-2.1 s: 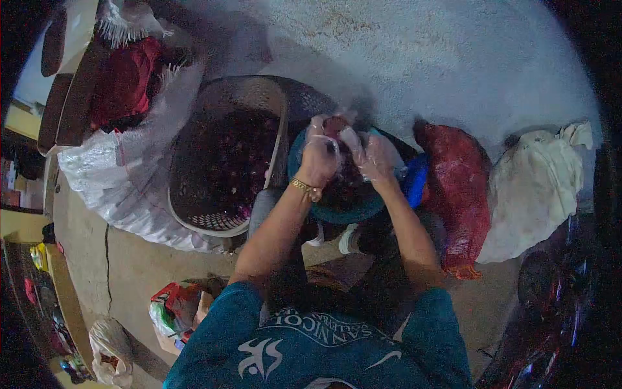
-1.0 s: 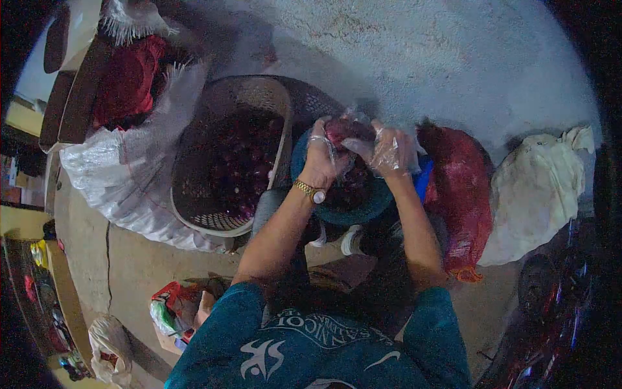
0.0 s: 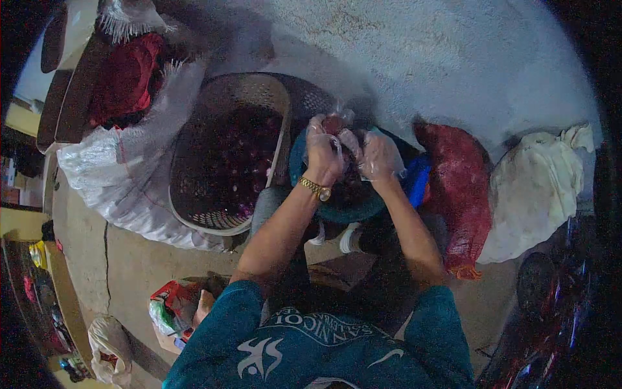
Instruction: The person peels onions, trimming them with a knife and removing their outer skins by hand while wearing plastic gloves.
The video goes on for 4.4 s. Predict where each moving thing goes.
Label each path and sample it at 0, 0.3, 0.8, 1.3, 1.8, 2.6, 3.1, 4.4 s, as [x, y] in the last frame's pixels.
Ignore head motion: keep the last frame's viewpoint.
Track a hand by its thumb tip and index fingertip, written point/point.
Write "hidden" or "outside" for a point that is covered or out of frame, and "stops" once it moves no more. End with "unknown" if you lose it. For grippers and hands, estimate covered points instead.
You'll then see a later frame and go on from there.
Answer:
small knife with pink handle: [364, 132] [365, 134] hidden hidden hidden hidden [351, 131] hidden
left hand: [325, 114]/[339, 113] [326, 113]/[345, 115] [313, 116]/[332, 117] [320, 116]/[337, 116] [325, 113]/[336, 108] [324, 111]/[332, 107] [321, 112]/[339, 112] [327, 104]/[338, 101]
right hand: [346, 145]/[365, 136] [349, 137]/[363, 130] [347, 149]/[352, 138] [343, 143]/[355, 134] [353, 137]/[352, 142] [347, 140]/[347, 144] [339, 142]/[355, 138] [345, 138]/[344, 142]

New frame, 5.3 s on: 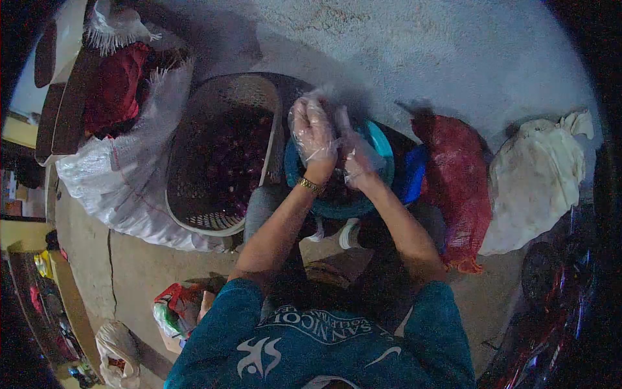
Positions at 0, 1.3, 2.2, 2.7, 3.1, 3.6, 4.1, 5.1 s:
red onion: [328, 117] [344, 124] [336, 115] [328, 114] [323, 111] [316, 108] [320, 109] [325, 109]
small knife with pink handle: hidden hidden [356, 118] [366, 115] [374, 114] [382, 112] [385, 116] [379, 112]
left hand: [313, 100]/[320, 96] [336, 104]/[330, 94] [310, 96]/[348, 102] [312, 98]/[334, 103] [308, 92]/[314, 95] [291, 93]/[319, 91] [299, 93]/[323, 91] [302, 89]/[322, 93]
right hand: [340, 132]/[333, 133] [358, 109]/[338, 112] [334, 134]/[361, 112] [335, 128]/[349, 130] [361, 115]/[343, 126] [374, 118]/[386, 125] [372, 112]/[388, 118] [372, 123]/[372, 108]

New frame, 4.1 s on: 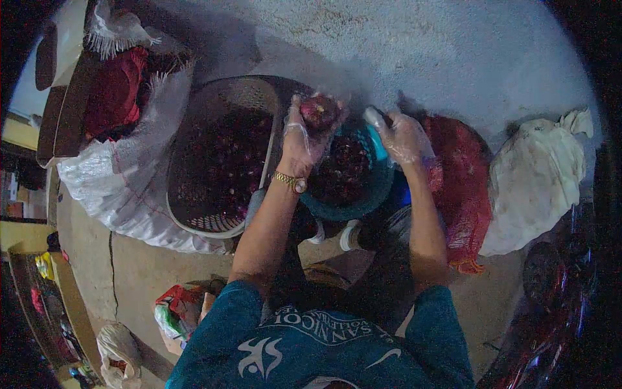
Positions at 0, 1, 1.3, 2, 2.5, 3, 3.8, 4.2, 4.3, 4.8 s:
red onion: [319, 112] [324, 111] [336, 108] [328, 108] [334, 111] [345, 132] [341, 126] [332, 119] stops
left hand: [298, 96]/[321, 94] [300, 92]/[320, 95] [316, 95]/[334, 89] [314, 94]/[324, 98] [325, 97]/[337, 91] [345, 115]/[358, 111] [327, 97]/[355, 114] [311, 91]/[345, 108] [309, 88]/[342, 106] [313, 93]/[333, 105]
right hand: [370, 114]/[386, 119] [370, 125]/[371, 110] [369, 118]/[373, 107] [364, 126]/[367, 123] [357, 124]/[364, 102] [361, 137]/[364, 116] [375, 123]/[377, 111] [358, 133]/[357, 115] [354, 136]/[354, 115] [347, 133]/[350, 112]

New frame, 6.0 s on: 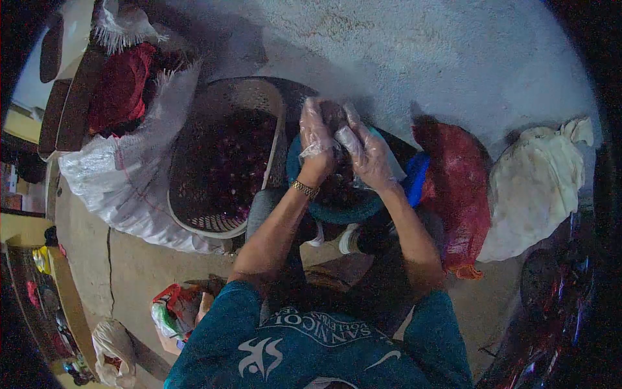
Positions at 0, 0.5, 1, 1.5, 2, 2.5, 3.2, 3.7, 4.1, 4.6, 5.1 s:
red onion: [331, 116] [332, 115] [330, 119] [341, 109] [345, 122] [347, 117] [346, 122] [347, 112] [342, 112] [342, 117] [340, 119]
small knife with pink handle: hidden hidden hidden [361, 116] [364, 118] [367, 121] [366, 127] [365, 121] [353, 120] stops
left hand: [311, 102]/[330, 104] [309, 102]/[328, 101] [305, 95]/[338, 101] [346, 111]/[336, 96] [331, 100]/[351, 109] [359, 130]/[352, 107] [354, 129]/[349, 104] [351, 119]/[348, 98] [325, 99]/[340, 93] [322, 96]/[343, 100] [321, 94]/[345, 103]
right hand: [345, 133]/[348, 111] [347, 137]/[349, 110] [349, 138]/[344, 116] [361, 145]/[361, 122] [366, 141]/[363, 110] [373, 141]/[369, 117] [372, 146]/[366, 134] [366, 150]/[367, 128] [353, 143]/[357, 113] [351, 138]/[357, 107] [351, 142]/[355, 107]

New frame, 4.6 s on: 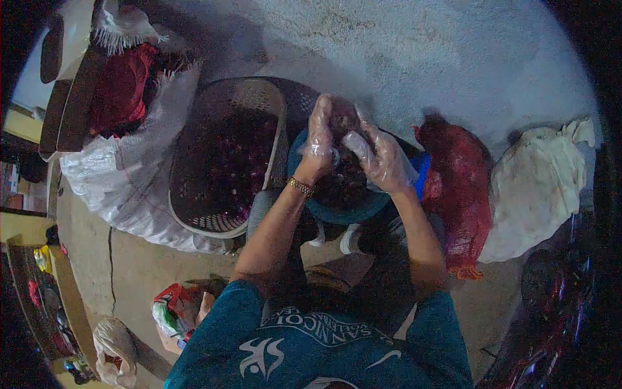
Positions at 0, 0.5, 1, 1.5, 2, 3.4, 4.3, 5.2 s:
red onion: [342, 118] [340, 119] [337, 118] [313, 108] [320, 110] [323, 108] [342, 125] [341, 120]
small knife with pink handle: [355, 121] [357, 121] [359, 122] [377, 137] [366, 131] [464, 193] [362, 128] [362, 130]
left hand: [322, 96]/[343, 101] [321, 94]/[346, 104] [318, 96]/[344, 102] [295, 89]/[323, 90] [305, 91]/[321, 91] [295, 95]/[323, 97] [321, 95]/[354, 113] [321, 100]/[348, 109]
right hand: [351, 139]/[357, 108] [351, 143]/[355, 107] [368, 132]/[359, 141] [380, 138]/[376, 138] [368, 132]/[367, 128] [477, 195]/[486, 179] [339, 148]/[369, 130] [349, 131]/[364, 125]

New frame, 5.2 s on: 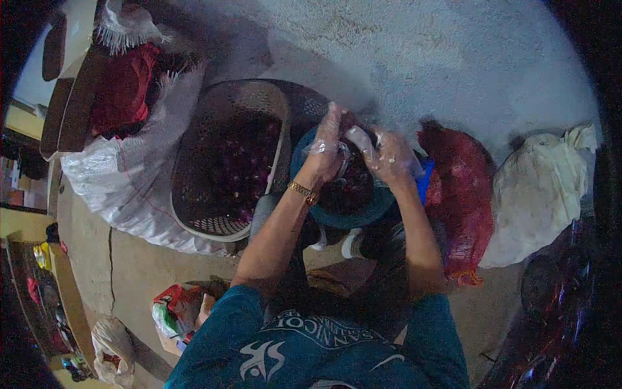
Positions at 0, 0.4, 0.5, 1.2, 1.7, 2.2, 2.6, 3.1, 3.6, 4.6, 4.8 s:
red onion: [348, 125] [346, 127] [341, 127] [329, 125] [352, 130] [351, 131] [349, 129] [330, 118] [336, 123] [353, 130] [348, 132]
small knife with pink handle: [368, 136] [369, 151] [367, 155] [368, 139] [368, 133] [368, 135] [368, 136] [366, 148] [372, 141] [373, 135] [370, 135]
left hand: [328, 105]/[355, 115] [325, 101]/[353, 113] [319, 98]/[349, 111] [314, 107]/[326, 111] [342, 112]/[351, 118] [339, 112]/[349, 116] [337, 109]/[350, 115] [312, 99]/[330, 108] [317, 101]/[339, 109] [339, 108]/[353, 117] [331, 113]/[350, 116]
right hand: [356, 137]/[370, 131] [347, 154]/[364, 149] [349, 161]/[362, 152] [353, 151]/[381, 140] [347, 148]/[375, 134] [348, 144]/[366, 135] [355, 142]/[366, 134] [351, 156]/[369, 149] [354, 154]/[381, 144] [351, 153]/[369, 128] [347, 153]/[365, 128]

